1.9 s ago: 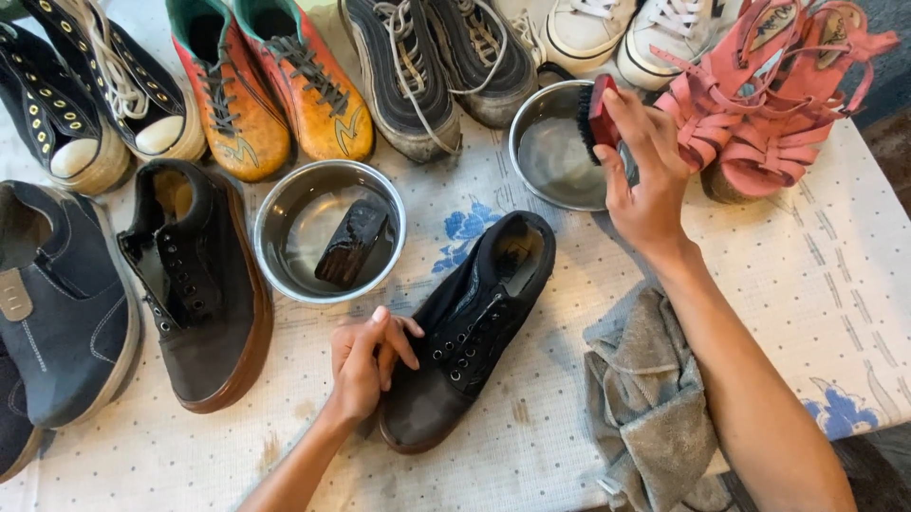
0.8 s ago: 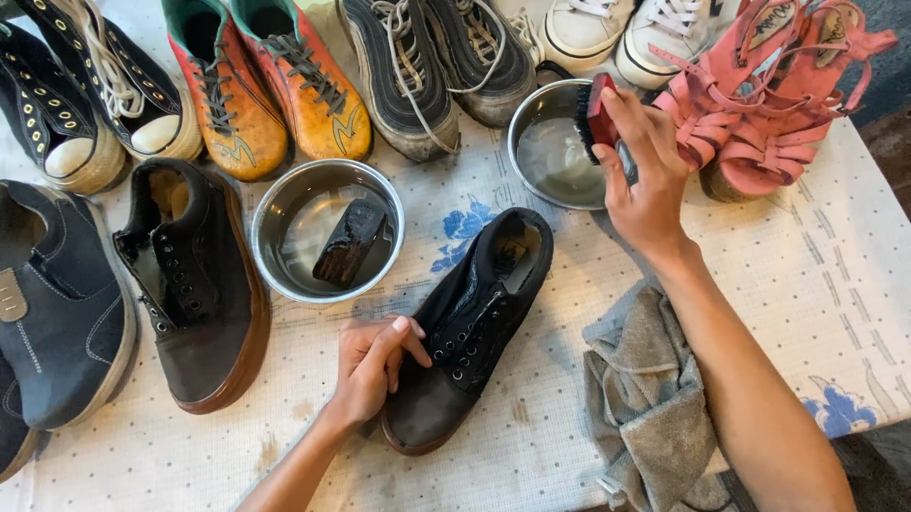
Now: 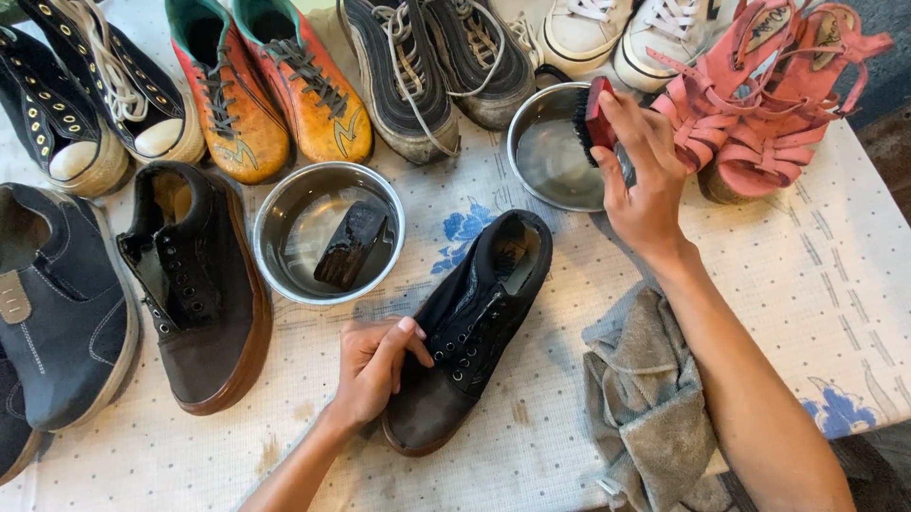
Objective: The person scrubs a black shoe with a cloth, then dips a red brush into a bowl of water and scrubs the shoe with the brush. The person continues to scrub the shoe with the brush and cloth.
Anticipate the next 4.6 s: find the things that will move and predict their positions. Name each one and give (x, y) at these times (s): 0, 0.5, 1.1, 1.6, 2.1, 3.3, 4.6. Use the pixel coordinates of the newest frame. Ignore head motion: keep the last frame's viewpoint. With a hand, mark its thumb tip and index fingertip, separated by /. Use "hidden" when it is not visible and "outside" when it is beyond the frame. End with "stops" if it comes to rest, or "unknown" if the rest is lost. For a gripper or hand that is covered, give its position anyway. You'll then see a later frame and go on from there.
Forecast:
left hand: (409, 318)/(431, 365) (414, 321)/(433, 366) (417, 322)/(435, 365) (418, 322)/(435, 365) (418, 323)/(435, 365) (417, 324)/(434, 365) (451, 340)/(476, 300)

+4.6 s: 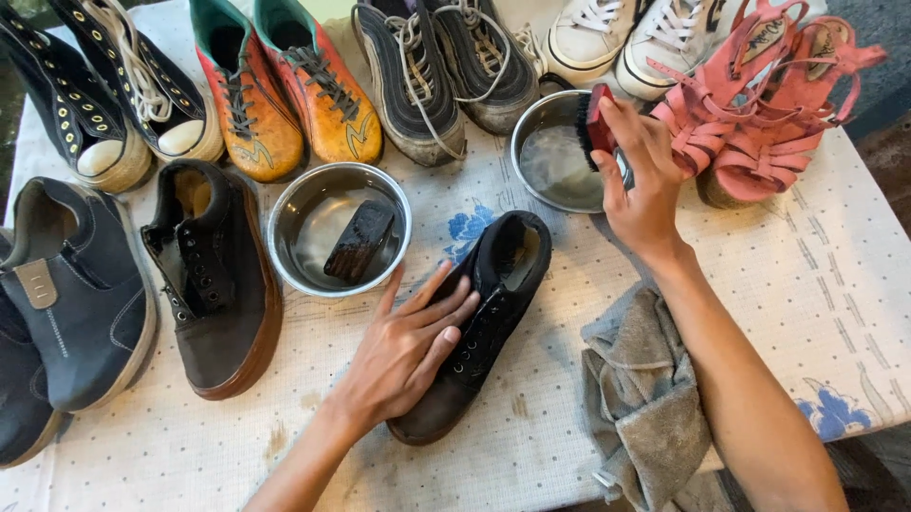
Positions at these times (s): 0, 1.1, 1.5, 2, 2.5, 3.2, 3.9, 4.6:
red brush with black bristles: (598, 125) (607, 124) (606, 127) (602, 126) (598, 128) (595, 127) (575, 97) (575, 112)
left hand: (454, 330)/(479, 294) (525, 318)/(498, 294) (493, 289)/(465, 302) (481, 285)/(466, 303) (474, 285)/(486, 282) (470, 279)/(475, 294) (468, 280)/(469, 293) (467, 282)/(478, 285)
right hand: (598, 150)/(606, 107) (603, 151)/(608, 106) (603, 153)/(607, 105) (600, 149)/(611, 108) (597, 147)/(608, 107) (595, 146)/(606, 107) (634, 118)/(582, 64) (590, 130)/(561, 91)

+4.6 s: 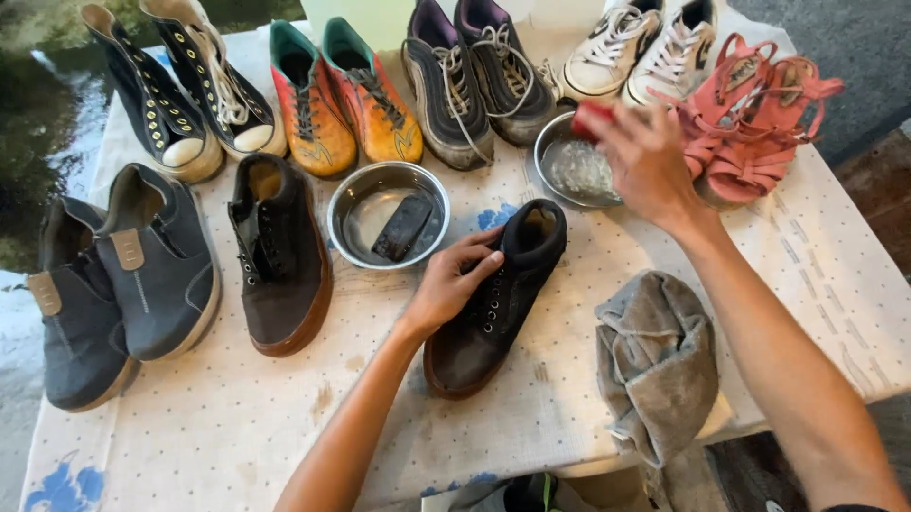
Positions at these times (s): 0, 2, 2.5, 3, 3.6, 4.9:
red brush with black bristles: (592, 122) (602, 118) (600, 134) (608, 109) (618, 73) (624, 139)
right hand: (604, 138)/(582, 105) (606, 141)/(585, 105) (603, 113)/(613, 132) unknown

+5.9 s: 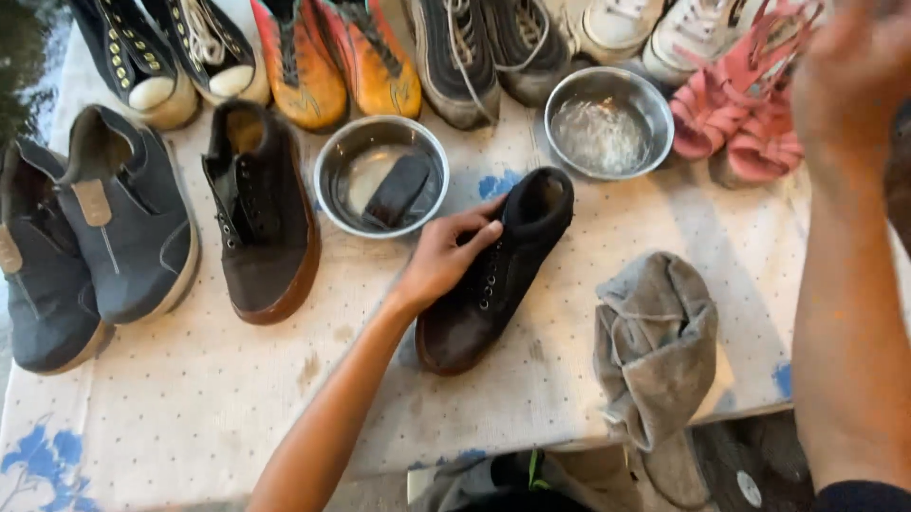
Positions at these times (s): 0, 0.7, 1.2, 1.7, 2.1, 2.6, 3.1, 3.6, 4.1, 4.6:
red brush with black bristles: hidden hidden (623, 147) (527, 259) (515, 273) (516, 253) (491, 270) (485, 272) (508, 217) (514, 215)

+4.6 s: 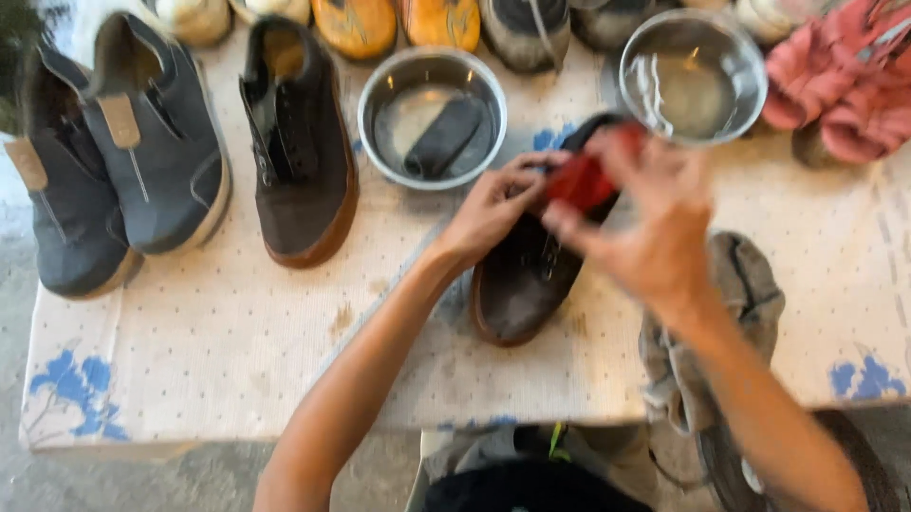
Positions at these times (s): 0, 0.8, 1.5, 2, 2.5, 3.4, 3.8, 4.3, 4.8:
black sneaker with brown sole: (545, 238) (550, 229) (550, 229) (550, 228) (553, 231) (557, 224) stops
red brush with black bristles: (589, 174) (599, 183) (590, 225) (586, 217) (587, 234) (619, 192) (587, 238) (587, 230) (598, 226)
left hand: (553, 181)/(568, 194) (559, 181)/(567, 196) (562, 182)/(570, 184) (564, 180)/(570, 169) (566, 186)/(577, 177) (562, 183)/(569, 177) stops
right hand: (553, 194)/(606, 129) (555, 211)/(617, 145) (570, 270)/(592, 189) (568, 259)/(582, 179) (567, 253)/(585, 191) (579, 251)/(586, 180) (576, 289)/(566, 208) (576, 290)/(562, 211) (583, 291)/(571, 212)

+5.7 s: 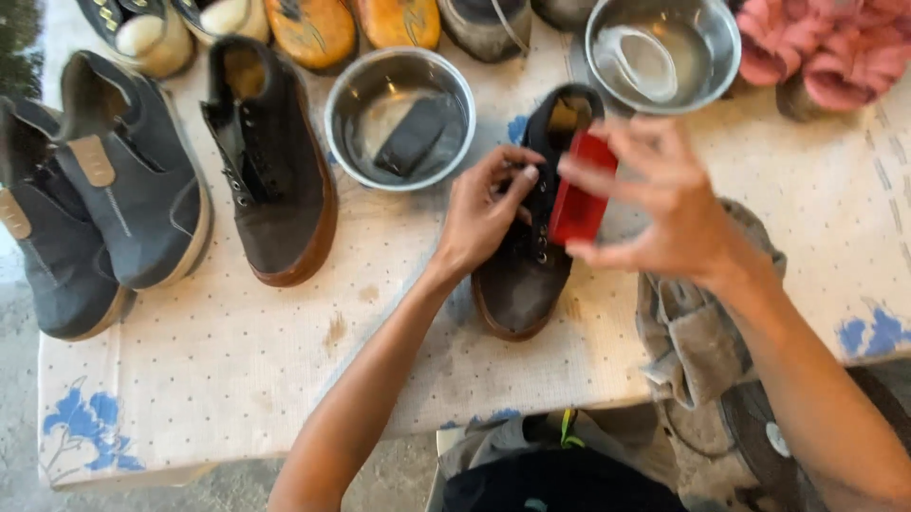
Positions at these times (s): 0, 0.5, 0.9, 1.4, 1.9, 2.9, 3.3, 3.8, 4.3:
black sneaker with brown sole: (534, 215) (532, 213) (535, 212) (535, 213) (537, 215) (536, 215) (536, 212) (537, 209) (550, 269)
red brush with black bristles: (582, 189) (586, 145) (602, 131) (604, 129) (587, 155) (569, 206) (582, 174) (601, 123) (672, 200)
left hand: (534, 168)/(541, 164) (537, 172)/(541, 161) (537, 172)/(541, 163) (538, 173)/(544, 162) (540, 173)/(546, 163) (536, 169)/(544, 162) (535, 170)/(543, 160) (540, 167)/(546, 152) (552, 241)/(565, 224)
right hand: (563, 228)/(568, 142) (553, 195)/(588, 98) (565, 189)/(604, 93) (567, 189)/(603, 94) (564, 207)/(591, 111) (563, 243)/(553, 168) (560, 230)/(565, 138) (573, 190)/(598, 103) (667, 257)/(676, 156)

